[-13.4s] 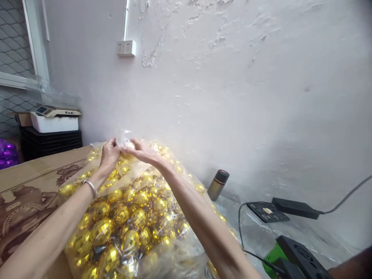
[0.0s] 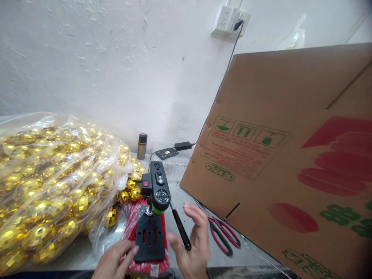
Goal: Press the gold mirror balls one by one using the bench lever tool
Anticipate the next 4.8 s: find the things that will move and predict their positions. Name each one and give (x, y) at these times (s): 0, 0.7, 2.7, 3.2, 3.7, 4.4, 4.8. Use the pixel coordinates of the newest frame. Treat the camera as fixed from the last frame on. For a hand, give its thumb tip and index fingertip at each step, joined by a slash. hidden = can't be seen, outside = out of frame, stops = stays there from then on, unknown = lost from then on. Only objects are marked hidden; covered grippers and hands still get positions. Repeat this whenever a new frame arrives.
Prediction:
gold mirror ball: (135, 195) (135, 195) (135, 195) (135, 195) (136, 191) (145, 227) (141, 229)
left hand: (136, 244)/(135, 249) (138, 256)/(136, 235) unknown

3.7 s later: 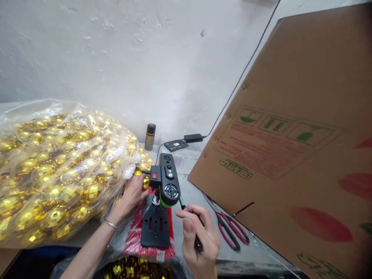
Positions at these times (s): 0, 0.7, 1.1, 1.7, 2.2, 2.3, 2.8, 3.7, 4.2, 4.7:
black-handled lever of the bench press: (192, 229) (192, 227) (191, 224) (192, 228) (185, 240) (185, 240) (184, 240) (185, 240) (188, 234) (191, 230)
gold mirror ball: (145, 182) (153, 217) (149, 219) (155, 218) (158, 219) (158, 219) (159, 219) (157, 219) (156, 250) hidden
gold mirror ball: (121, 204) (121, 204) (121, 204) (121, 204) (121, 204) (121, 204) (121, 204) (121, 204) (125, 203) (130, 201)
left hand: (146, 189)/(146, 179) (154, 222)/(150, 209) (150, 223)/(148, 209) (155, 224)/(153, 209) (158, 227)/(157, 211) (158, 228)/(158, 211) (159, 227)/(158, 211) (159, 228)/(158, 210) (122, 210)/(130, 201) (134, 205)/(132, 192)
right hand: (186, 217)/(176, 215) (188, 214)/(180, 228) (187, 210)/(182, 228) (188, 211)/(181, 228) (185, 231)/(174, 241) (184, 234)/(173, 242) (186, 235)/(174, 244) (184, 228)/(175, 242) (185, 221)/(178, 240) (187, 214)/(180, 234)

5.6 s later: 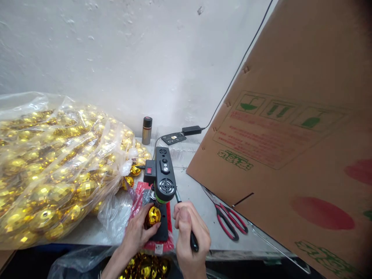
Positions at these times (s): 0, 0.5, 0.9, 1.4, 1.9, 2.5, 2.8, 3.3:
black-handled lever of the bench press: (187, 226) (181, 236) (181, 235) (180, 236) (178, 230) (185, 227) stops
gold mirror ball: (153, 216) (155, 214) (156, 212) (155, 213) (153, 215) (140, 240) (140, 240) hidden
gold mirror ball: (129, 182) (129, 182) (129, 182) (129, 182) (129, 182) (131, 186) (132, 188) (144, 204)
left hand: (155, 221)/(153, 204) (158, 220)/(157, 208) (158, 221)/(158, 209) (159, 220)/(157, 208) (160, 223)/(158, 206) (132, 182)/(139, 179) (134, 190)/(136, 181) (147, 204)/(145, 196)
right hand: (183, 211)/(175, 228) (180, 226)/(170, 236) (181, 229)/(168, 238) (180, 230)/(168, 238) (180, 223)/(169, 239) (183, 212)/(174, 233) (184, 215)/(175, 235) (182, 212)/(175, 231)

